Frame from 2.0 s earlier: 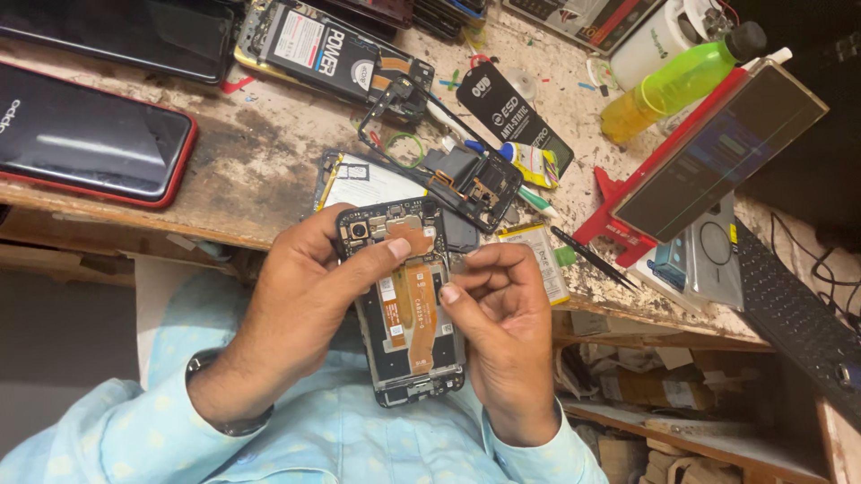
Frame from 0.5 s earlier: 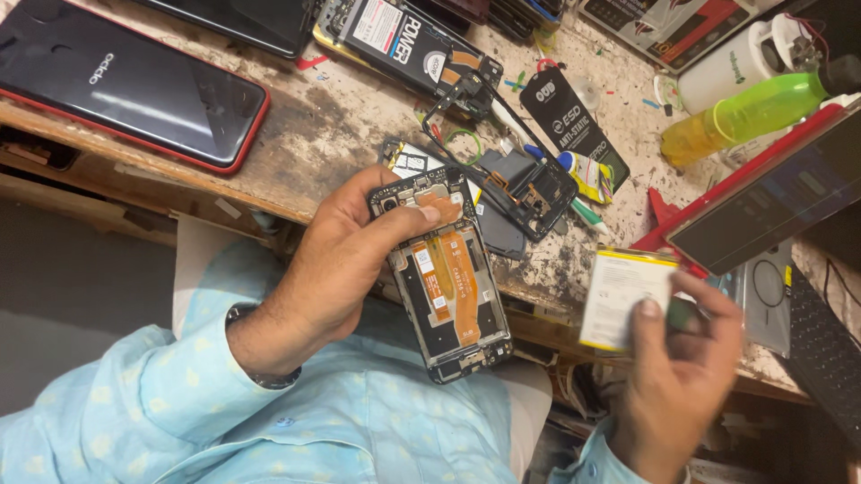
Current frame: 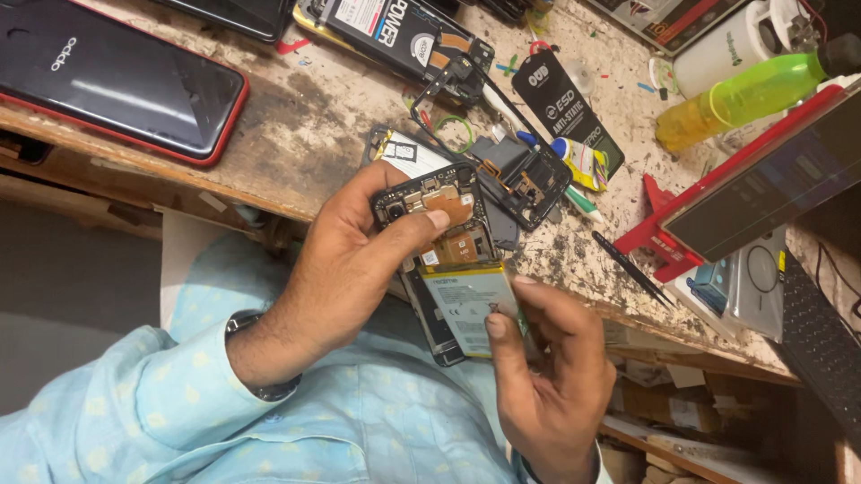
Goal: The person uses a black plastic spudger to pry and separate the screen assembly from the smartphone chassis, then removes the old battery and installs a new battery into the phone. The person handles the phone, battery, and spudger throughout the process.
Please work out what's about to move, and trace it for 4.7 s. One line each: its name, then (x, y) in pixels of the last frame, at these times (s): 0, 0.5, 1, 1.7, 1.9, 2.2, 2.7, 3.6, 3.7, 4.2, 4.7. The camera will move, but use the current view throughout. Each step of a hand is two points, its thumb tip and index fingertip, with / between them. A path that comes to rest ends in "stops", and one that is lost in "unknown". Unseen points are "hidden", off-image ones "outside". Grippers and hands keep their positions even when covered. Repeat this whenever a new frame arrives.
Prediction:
opened smartphone chassis: (441, 263) (444, 262) (447, 260) (490, 232) (489, 234) (487, 247) (480, 244) (468, 245) (469, 245) (474, 249) (478, 262)
yellow-edged Realme battery: (476, 312) (469, 312) (498, 305) (454, 372) (452, 371) (459, 349) (460, 345) (512, 372) (514, 360) (516, 327) (505, 290)
left hand: (434, 216)/(433, 207) (431, 213)/(437, 192) (434, 205)/(438, 182) (456, 205)/(447, 192) (458, 205)/(449, 192) (465, 223)/(454, 212) (456, 211)/(444, 205) (448, 208)/(444, 194) (451, 208)/(445, 195) (452, 211)/(446, 202) (458, 218)/(454, 205)
right hand: (495, 319)/(528, 286) (492, 316)/(516, 275) (525, 316)/(562, 280) (411, 350)/(470, 268) (419, 337)/(462, 270) (458, 307)/(464, 283) (449, 317)/(459, 288) (517, 340)/(511, 278) (522, 329)/(518, 269) (546, 297)/(528, 263) (539, 285)/(547, 247)

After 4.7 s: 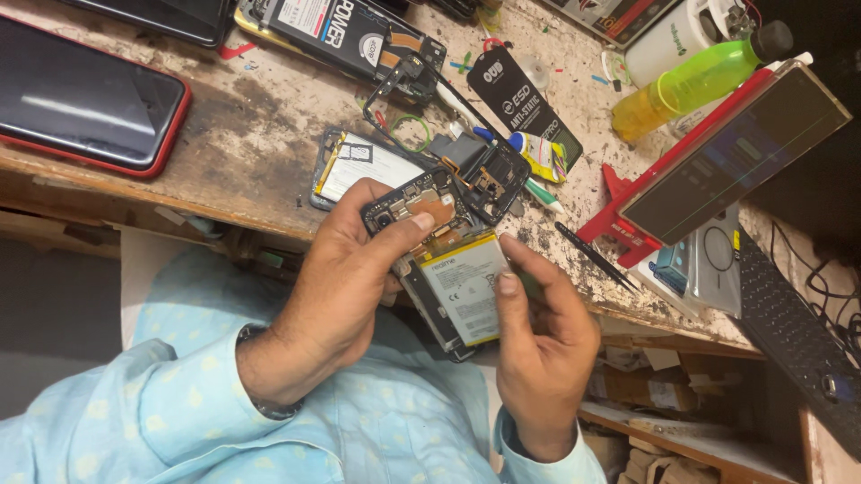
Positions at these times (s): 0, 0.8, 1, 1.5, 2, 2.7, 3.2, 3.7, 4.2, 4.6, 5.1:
opened smartphone chassis: (441, 263) (436, 258) (437, 259) (445, 261) (442, 261) (437, 260) (442, 265) (447, 279) (438, 283) stops
yellow-edged Realme battery: (470, 289) (450, 292) (452, 281) (461, 285) (459, 283) (453, 284) (454, 292) (451, 306) (439, 311) (441, 310) (435, 314)
left hand: (418, 221)/(413, 208) (417, 220)/(413, 210) (416, 220)/(410, 214) (417, 215)/(410, 209) (418, 222)/(418, 201) (425, 225)/(419, 204) (436, 263)/(432, 209) (436, 278)/(438, 225) (428, 283)/(430, 218) (435, 281)/(432, 223) (425, 283)/(425, 225)
right hand: (502, 281)/(508, 244) (474, 281)/(492, 269) (462, 278)/(495, 270) (472, 307)/(493, 266) (483, 317)/(492, 270) (469, 331)/(489, 276) (476, 308)/(487, 266) (475, 254)/(474, 229) (477, 265)/(477, 234) (477, 261)/(478, 230) (469, 260)/(470, 231)

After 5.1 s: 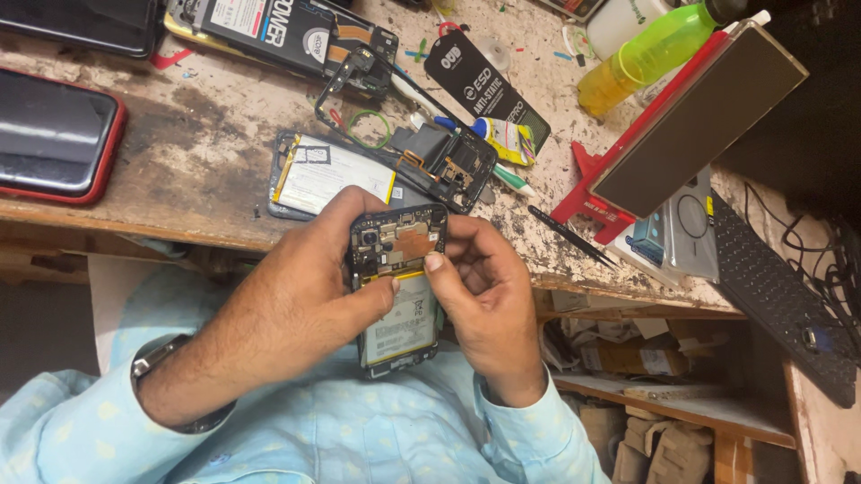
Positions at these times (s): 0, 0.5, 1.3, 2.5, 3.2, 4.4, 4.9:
opened smartphone chassis: (398, 289) (396, 290) (398, 266) (376, 288) (327, 266) (287, 232) (289, 231)
yellow-edged Realme battery: (400, 319) (396, 319) (392, 291) (370, 311) (327, 287) (286, 253) (291, 253)
black plastic phone midframe: (405, 129) (405, 129) (405, 129) (405, 129) (405, 129) (426, 130) (440, 99)
left hand: (384, 287)/(381, 225) (386, 284)/(386, 222) (374, 275)/(397, 254) (358, 293)/(370, 254) (304, 263)/(319, 229) (266, 222)/(284, 186) (271, 222)/(289, 183)
right hand: (431, 257)/(431, 226) (428, 260)/(429, 230) (454, 246)/(450, 208) (447, 214)/(446, 208) (485, 211)/(497, 175) (480, 216)/(472, 193) (512, 183)/(513, 172)

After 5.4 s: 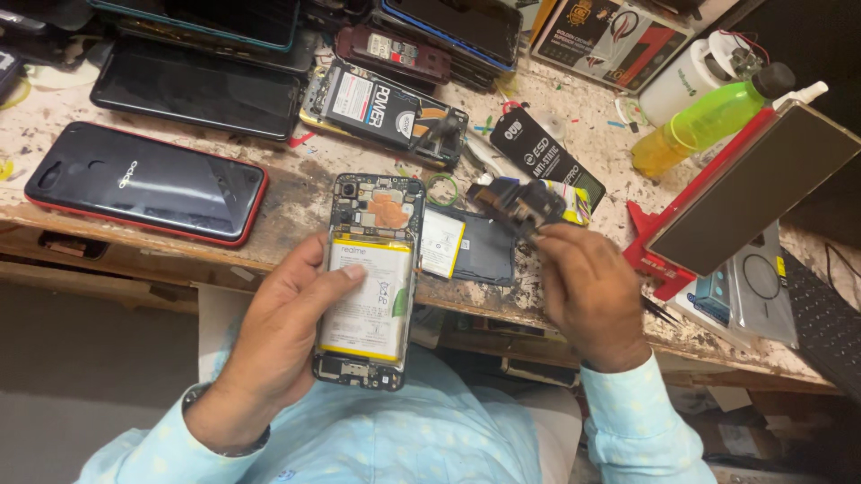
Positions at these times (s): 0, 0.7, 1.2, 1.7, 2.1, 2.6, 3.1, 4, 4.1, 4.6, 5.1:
opened smartphone chassis: (369, 281) (402, 299) (411, 305) (416, 314) (414, 312) (419, 315) (421, 315) (426, 322) (426, 320) (431, 320) (433, 326)
yellow-edged Realme battery: (366, 300) (396, 319) (405, 324) (409, 332) (408, 330) (413, 334) (414, 334) (418, 341) (418, 339) (422, 340) (424, 346)
black plastic phone midframe: (492, 181) (472, 188) stops
left hand: (353, 271)/(371, 241) (387, 283)/(410, 251) (395, 288)/(422, 253) (401, 293)/(428, 258) (402, 292)/(429, 256) (404, 296)/(431, 257) (406, 296)/(432, 257) (411, 299)/(439, 268) (411, 299)/(439, 265) (417, 306)/(442, 264) (418, 308)/(441, 265)
right hand: (544, 253)/(544, 239) (465, 322)/(461, 288) (467, 320)/(465, 290) (475, 332)/(468, 303) (475, 335)/(475, 306) (478, 332)/(479, 302) (484, 336)/(479, 304) (485, 328)/(486, 309) (486, 329)/(487, 308) (471, 330)/(489, 319) (473, 334)/(489, 312)

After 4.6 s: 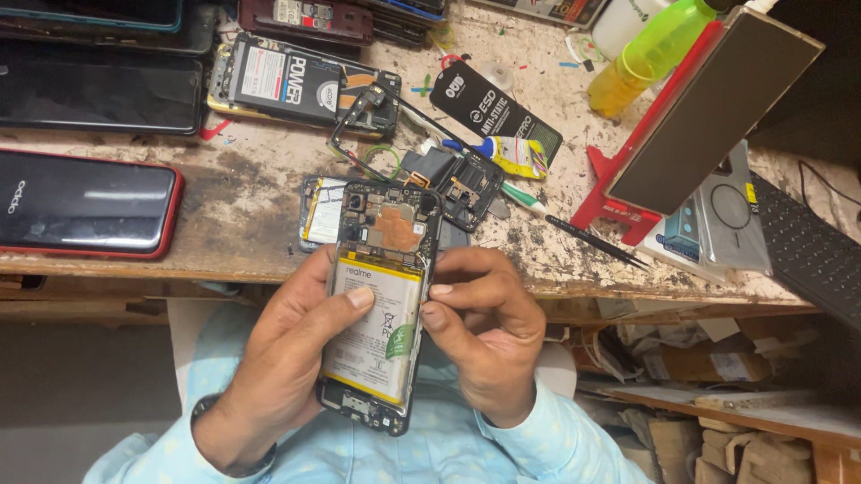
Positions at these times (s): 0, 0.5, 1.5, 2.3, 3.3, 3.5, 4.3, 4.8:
opened smartphone chassis: (379, 307) (382, 313) (355, 286) (309, 270) (309, 275) (307, 266) (316, 281) (350, 288)
yellow-edged Realme battery: (373, 329) (375, 336) (354, 307) (311, 288) (310, 290) (308, 283) (316, 293) (351, 307)
black plastic phone midframe: (417, 156) (417, 156) (417, 156) (423, 156) (437, 135) (453, 123) (465, 138) (408, 234)
left hand: (361, 294)/(386, 244) (363, 297)/(386, 245) (336, 277)/(355, 240) (290, 261)/(306, 236) (291, 265)/(305, 238) (289, 262)/(302, 231) (303, 268)/(283, 194) (341, 281)/(358, 302)
right hand: (424, 311)/(440, 296) (426, 314)/(437, 289) (461, 271)/(474, 233) (466, 229)/(495, 148) (463, 122)/(465, 117) (486, 108)/(485, 105) (494, 132)/(488, 126) (454, 199)/(449, 187)

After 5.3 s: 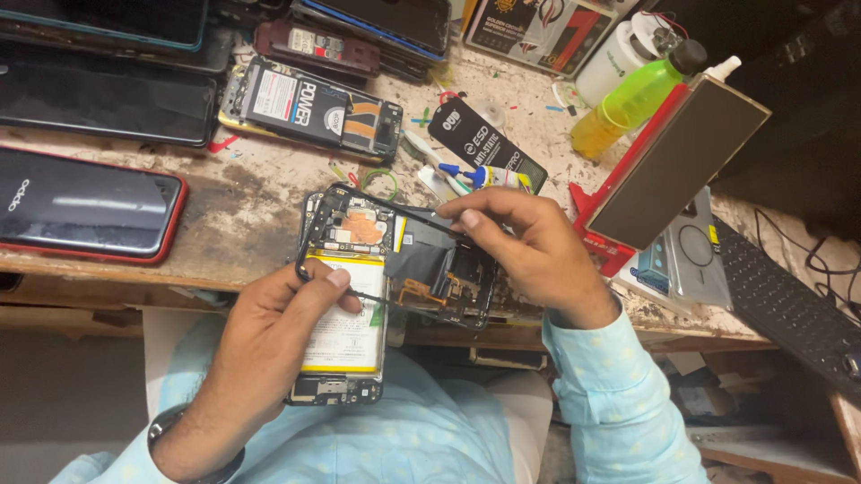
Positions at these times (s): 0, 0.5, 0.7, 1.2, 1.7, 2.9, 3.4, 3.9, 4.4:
black plastic phone midframe: (397, 258) (400, 262) (403, 262) (402, 263) (407, 284) (405, 287) (401, 288) stops
left hand: (330, 281)/(349, 300) (339, 288)/(357, 305) (344, 292)/(363, 310) (344, 297)/(363, 305) (324, 280)/(349, 304) (337, 275)/(353, 313) stops
right hand: (463, 221)/(444, 215) (442, 240)/(442, 222) (441, 235)/(439, 221) (442, 232)/(441, 222) (440, 252)/(435, 246) (423, 250)/(423, 238) (420, 251)/(419, 241) stops

